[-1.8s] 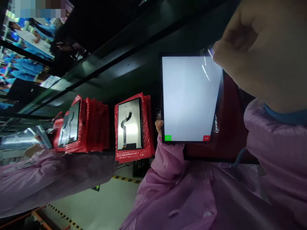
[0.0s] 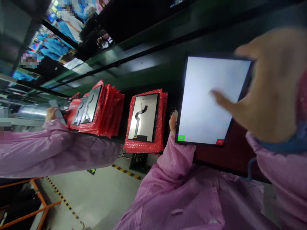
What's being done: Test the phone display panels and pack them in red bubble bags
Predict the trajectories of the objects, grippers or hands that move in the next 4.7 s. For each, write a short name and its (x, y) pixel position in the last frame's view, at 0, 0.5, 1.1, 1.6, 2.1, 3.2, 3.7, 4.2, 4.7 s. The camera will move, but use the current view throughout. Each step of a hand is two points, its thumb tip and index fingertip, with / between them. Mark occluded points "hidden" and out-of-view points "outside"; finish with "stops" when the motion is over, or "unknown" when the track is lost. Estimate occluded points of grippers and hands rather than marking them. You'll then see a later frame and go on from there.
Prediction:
display panel with flex cable: hidden hidden (224, 114) (224, 117) (229, 126) (228, 125) (226, 124) (227, 124) (222, 124)
orange test ribbon cable: hidden hidden (190, 101) (190, 101) (190, 101) (195, 111) (196, 117) (197, 118) (192, 109)

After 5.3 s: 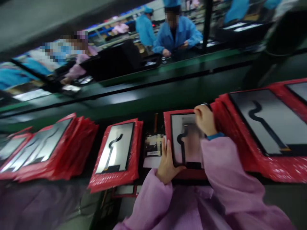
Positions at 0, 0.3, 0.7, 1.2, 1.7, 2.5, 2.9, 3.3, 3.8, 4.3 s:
display panel with flex cable: (188, 141) (191, 138) (129, 145) (118, 148) (113, 149) stops
red bubble bag: (188, 148) (190, 145) (129, 153) (120, 154) (113, 156) stops
display panel with flex cable: (269, 121) (269, 121) (269, 121) (269, 121) (269, 121) (203, 142) (188, 136) (186, 136) (183, 132) (183, 132)
red bubble bag: (269, 130) hidden hidden hidden (266, 127) (206, 152) (190, 144) (189, 143) (186, 143) (186, 143)
left hand: (184, 164)/(167, 140) (176, 151)/(169, 138) (110, 154)/(112, 153) (98, 159)/(96, 157) (187, 169)/(191, 161) (195, 158)/(193, 149) (183, 148)/(178, 139) (161, 127)/(160, 122) (159, 128)/(154, 119) (157, 124)/(151, 116)
right hand: (196, 110)/(193, 112) (201, 108)/(200, 109) (190, 116)/(190, 111) (183, 126)/(182, 121) (242, 152)/(251, 140) (198, 189)/(186, 184) (203, 165)/(196, 161) (183, 164)/(180, 157) (181, 128)/(184, 118) (179, 130)/(182, 120)

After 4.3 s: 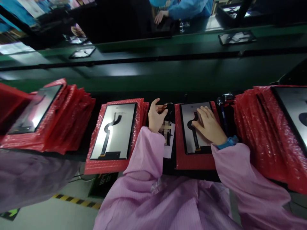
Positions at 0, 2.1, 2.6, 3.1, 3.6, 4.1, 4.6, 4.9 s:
orange test ribbon cable: (163, 107) (165, 106) (165, 106) (165, 106) (165, 106) (165, 106) (164, 102) (168, 104)
left hand: (166, 110)/(160, 100) (230, 115)/(231, 112) unknown

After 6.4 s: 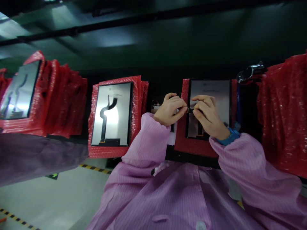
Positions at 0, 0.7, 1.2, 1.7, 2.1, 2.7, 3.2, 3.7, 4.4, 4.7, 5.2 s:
orange test ribbon cable: (186, 109) (186, 109) (186, 108) (175, 98) stops
right hand: (194, 109)/(195, 114) (192, 110)/(193, 114) (191, 111)/(190, 111) (184, 116)/(186, 100) (186, 116)/(188, 97) (187, 116)/(191, 96) (185, 118)/(188, 99) (249, 167)/(245, 156) (251, 174)/(246, 171) (260, 186)/(264, 182) (274, 172)/(278, 167)

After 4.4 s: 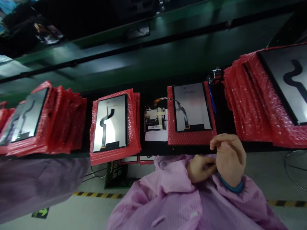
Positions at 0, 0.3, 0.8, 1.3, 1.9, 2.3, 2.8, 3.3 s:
display panel with flex cable: (192, 107) (192, 107) (192, 107) (192, 107) (192, 107) (192, 108) (169, 113) (159, 103)
left hand: (217, 167)/(220, 169) (215, 165)/(219, 168) (215, 165)/(217, 162) (165, 125)/(162, 118) (168, 127)/(166, 120) (176, 129)/(178, 122) (163, 106)/(170, 102) (147, 98)/(151, 99)
right hand: (222, 143)/(217, 141) (226, 147)/(225, 141) (234, 136)/(234, 131) (206, 130)/(212, 122) (205, 129)/(211, 121) (206, 125)/(210, 120) (174, 134)/(171, 120) (180, 97)/(178, 93)

